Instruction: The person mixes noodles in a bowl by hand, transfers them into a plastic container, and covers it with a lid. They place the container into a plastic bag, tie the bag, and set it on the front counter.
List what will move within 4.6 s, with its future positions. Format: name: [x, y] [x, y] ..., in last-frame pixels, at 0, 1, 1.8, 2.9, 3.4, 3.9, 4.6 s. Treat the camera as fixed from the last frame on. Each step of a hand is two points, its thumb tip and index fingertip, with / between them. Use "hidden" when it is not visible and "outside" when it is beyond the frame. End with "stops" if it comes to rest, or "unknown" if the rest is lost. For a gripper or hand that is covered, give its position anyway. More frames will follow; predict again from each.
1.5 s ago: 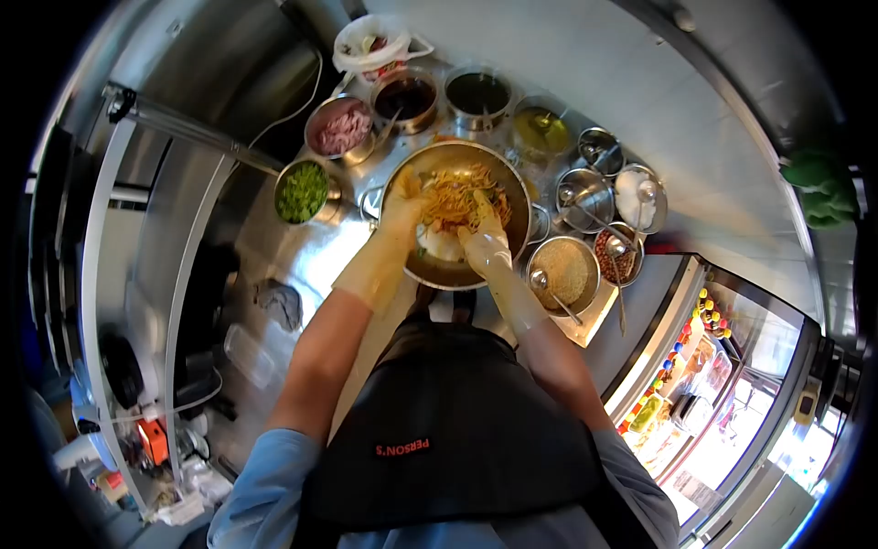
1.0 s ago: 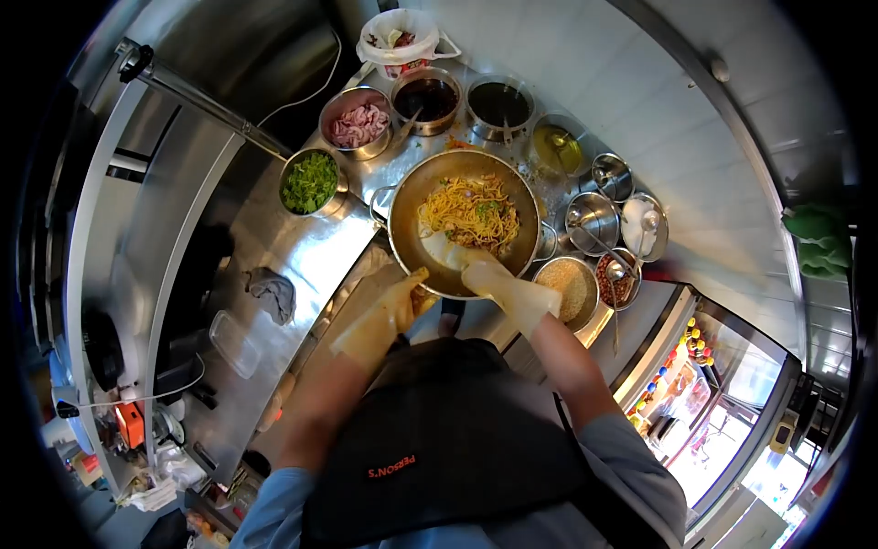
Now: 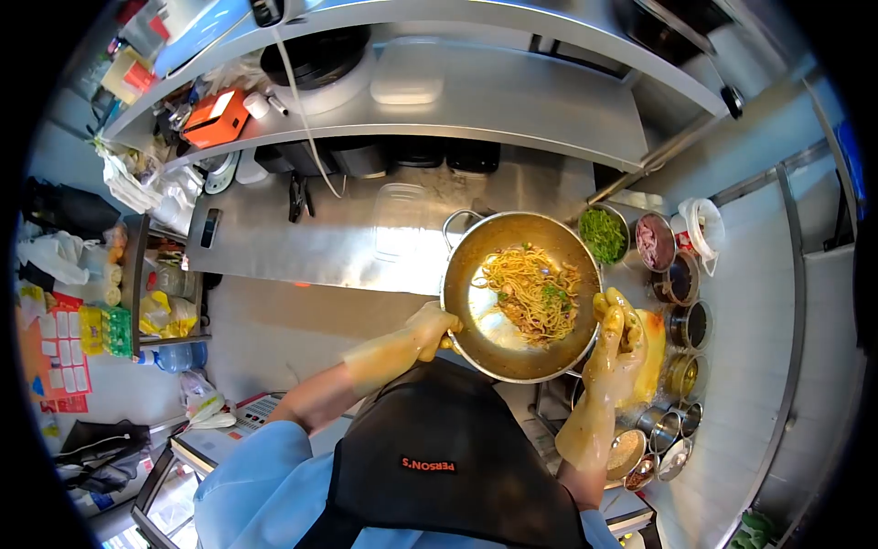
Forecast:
steel mixing bowl with handles: [521, 296] [439, 281] [311, 270] [315, 274] [318, 273] [328, 267] [365, 277]
seasoned noodles: [532, 292] [444, 275] [316, 257] [320, 261] [324, 258] [337, 254] [383, 263]
black plastic container: hidden hidden [402, 152] [403, 149] [396, 149] [451, 169] [538, 228]
left hand: [460, 326]/[464, 326] [392, 322]/[397, 321] [288, 327]/[290, 325] [295, 333]/[295, 330] [296, 332]/[295, 333] [295, 323]/[295, 327] [318, 341]/[319, 345]
right hand: [612, 314]/[612, 297] [458, 251]/[462, 249] [419, 162]/[421, 156] [421, 150]/[426, 146] [430, 157]/[435, 148] [496, 192]/[501, 185] [555, 272]/[556, 273]

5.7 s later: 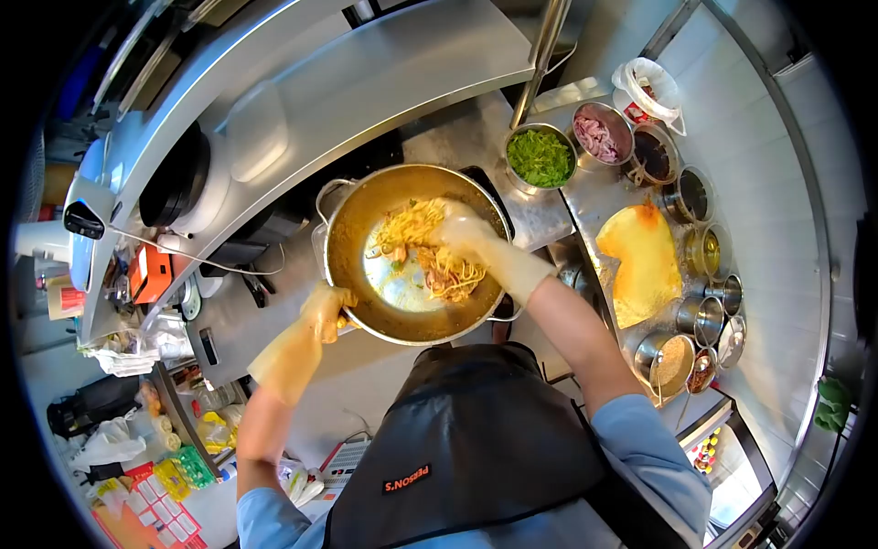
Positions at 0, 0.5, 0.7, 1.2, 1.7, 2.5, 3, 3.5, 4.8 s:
steel mixing bowl with handles: [417, 254] [379, 252] [381, 250] [396, 251] [390, 252] [370, 257] [363, 257] [380, 245] [387, 242]
seasoned noodles: [429, 247] [430, 223] [433, 228] [453, 226] [450, 221] [426, 223] [416, 235] [453, 205] [461, 187]
left hand: [353, 295]/[355, 300] [317, 282]/[322, 286] [322, 280]/[327, 286] [333, 278]/[336, 284] [327, 275]/[332, 277] [308, 281]/[312, 282] [306, 284]/[310, 284] [318, 268]/[322, 268] [321, 264]/[323, 267]
right hand: [429, 244]/[435, 215] [462, 193]/[466, 179] [469, 210]/[470, 195] [454, 237]/[448, 221] [493, 227]/[491, 210] [472, 218]/[470, 216] [441, 186]/[436, 182] [411, 272]/[397, 248] [434, 206]/[429, 186]

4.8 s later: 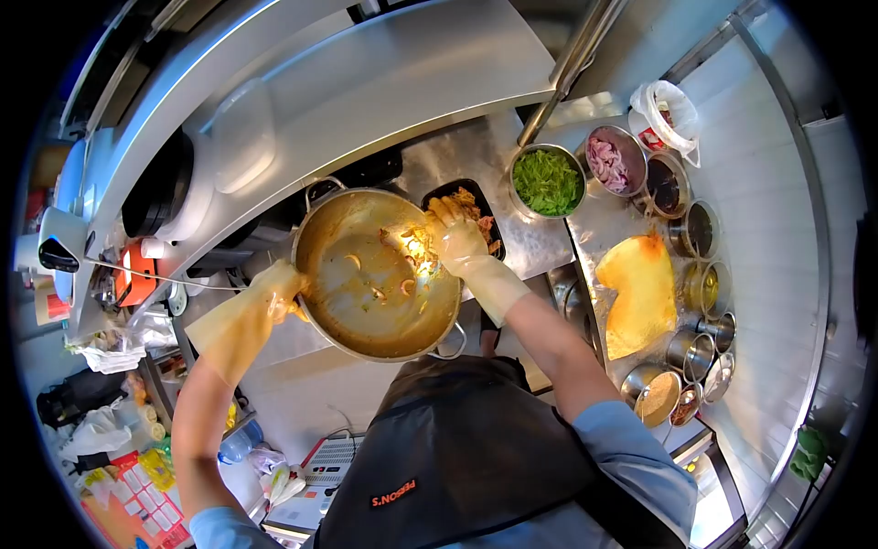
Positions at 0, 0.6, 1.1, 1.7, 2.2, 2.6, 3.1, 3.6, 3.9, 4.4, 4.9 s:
steel mixing bowl with handles: [377, 274] [371, 279] [378, 280] [386, 283] [382, 284] [381, 290] [386, 287] [401, 290] [396, 291] [400, 287] [389, 280]
left hand: [307, 296]/[308, 298] [305, 290]/[309, 290] [302, 298]/[301, 294] [305, 293]/[302, 293] [307, 301]/[305, 300] [306, 302]/[303, 304] [308, 300]/[305, 298] [314, 301]/[322, 291] [319, 296]/[321, 293] [307, 300]/[314, 290] [301, 286]/[308, 278]
right hand: [430, 231]/[426, 208] [443, 223]/[447, 206] [432, 247]/[429, 233] [393, 236]/[385, 230] [370, 331]/[362, 332] [405, 255]/[394, 254] [391, 252]/[377, 242] [401, 239]/[382, 225] [437, 303]/[423, 298] [449, 330]/[424, 319] [440, 269]/[432, 235]

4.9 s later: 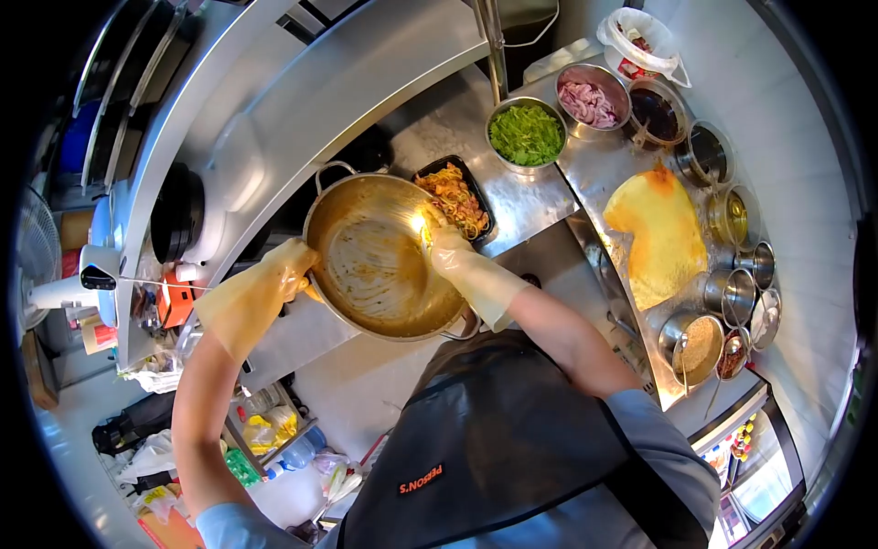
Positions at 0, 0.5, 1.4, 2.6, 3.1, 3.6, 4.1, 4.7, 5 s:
steel mixing bowl with handles: [387, 257] [381, 259] [370, 264] [314, 294] [333, 284] [383, 271] [364, 277] [569, 242] [642, 249]
left hand: [307, 275]/[313, 267] [313, 268]/[316, 271] [304, 278]/[307, 275] [265, 336]/[269, 335] [280, 321]/[284, 322] [318, 315]/[326, 316] [310, 326]/[314, 313] [491, 277]/[491, 277] [602, 263]/[601, 262]
right hand: [437, 240]/[423, 208] [437, 236]/[426, 207] [435, 236]/[426, 218] [421, 200]/[418, 184] [421, 227]/[418, 221] [437, 254]/[431, 246] [451, 208]/[445, 205] [701, 231]/[695, 232] [733, 283]/[721, 272]

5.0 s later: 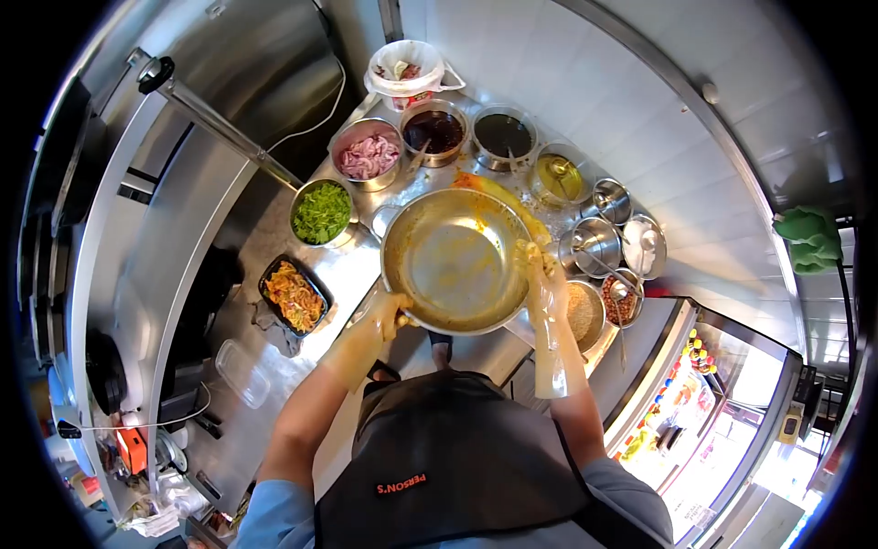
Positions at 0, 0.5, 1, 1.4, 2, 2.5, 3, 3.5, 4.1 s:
steel mixing bowl with handles: [457, 261] [478, 230] stops
clear plastic lid: [244, 373] [244, 373] [244, 373] [244, 373] [244, 373] [244, 373] [240, 371] [232, 397] [299, 331]
gray cloth: [279, 331] [279, 331] [279, 331] [279, 331] [279, 331] [279, 331] [272, 325] [260, 351] [272, 361]
left hand: [409, 295]/[412, 295] [426, 233]/[440, 230] [475, 233]/[479, 219] [457, 226]/[462, 221] [470, 228]/[477, 222] [457, 232]/[468, 223] [226, 384]/[219, 382] [214, 414]/[214, 410] [248, 323]/[252, 317]
right hand: [533, 248]/[523, 244] [505, 233]/[480, 231] [484, 233]/[472, 231] [504, 226]/[490, 221] [466, 272]/[458, 260] [512, 347]/[507, 338] [265, 367]/[254, 352] [224, 399]/[213, 385] [322, 352]/[327, 347]

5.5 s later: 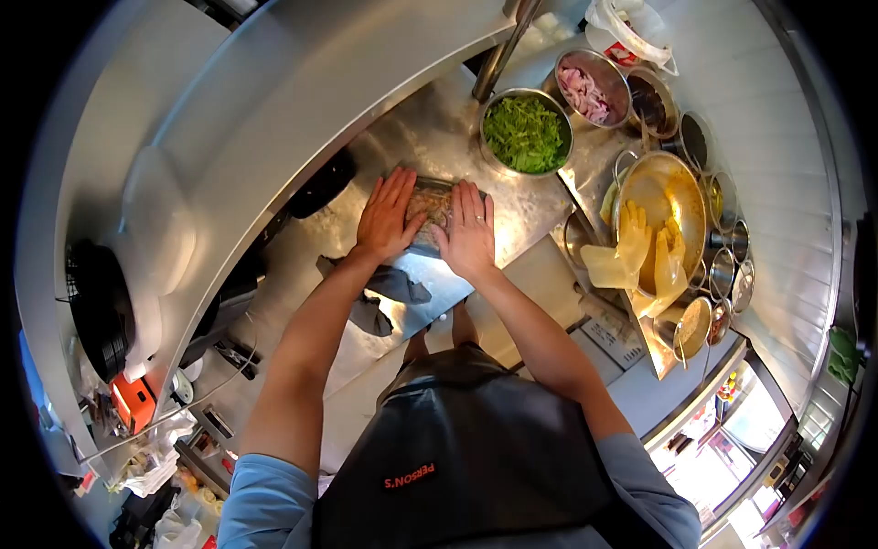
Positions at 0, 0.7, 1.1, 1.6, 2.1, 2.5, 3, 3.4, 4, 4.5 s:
seasoned noodles: [429, 213] [357, 279] [288, 311] [323, 318] [295, 350] [286, 355] [332, 377] [316, 400] [317, 348] [307, 338]
black plastic container: [429, 217] [356, 281] [307, 311] [334, 318] [303, 347] [294, 355] [332, 378] [313, 402] [315, 348] [307, 337]
clear plastic lid: [429, 215] [353, 284] [278, 322] [321, 322] [291, 353] [284, 358] [321, 392] [298, 420] [299, 364] [297, 349]
gray cloth: [376, 291] [376, 291] [376, 291] [376, 291] [376, 291] [422, 290] [333, 300] [345, 293] [369, 281] [376, 311]
left hand: [422, 208]/[415, 167] [304, 301]/[309, 277] [264, 339]/[278, 326] [275, 332]/[309, 311] [277, 377]/[290, 364] [273, 383]/[282, 370] [286, 398]/[282, 370] [264, 402]/[234, 390] [286, 372]/[278, 347] [271, 367]/[263, 353]
right hand: [438, 220]/[460, 185] [418, 275]/[416, 263] [329, 367]/[322, 310] [585, 178]/[591, 169] [481, 167]/[480, 143] [436, 301]/[435, 280] [366, 333]/[339, 328] [285, 395]/[271, 394] [339, 318]/[319, 321] [344, 306]/[317, 300]

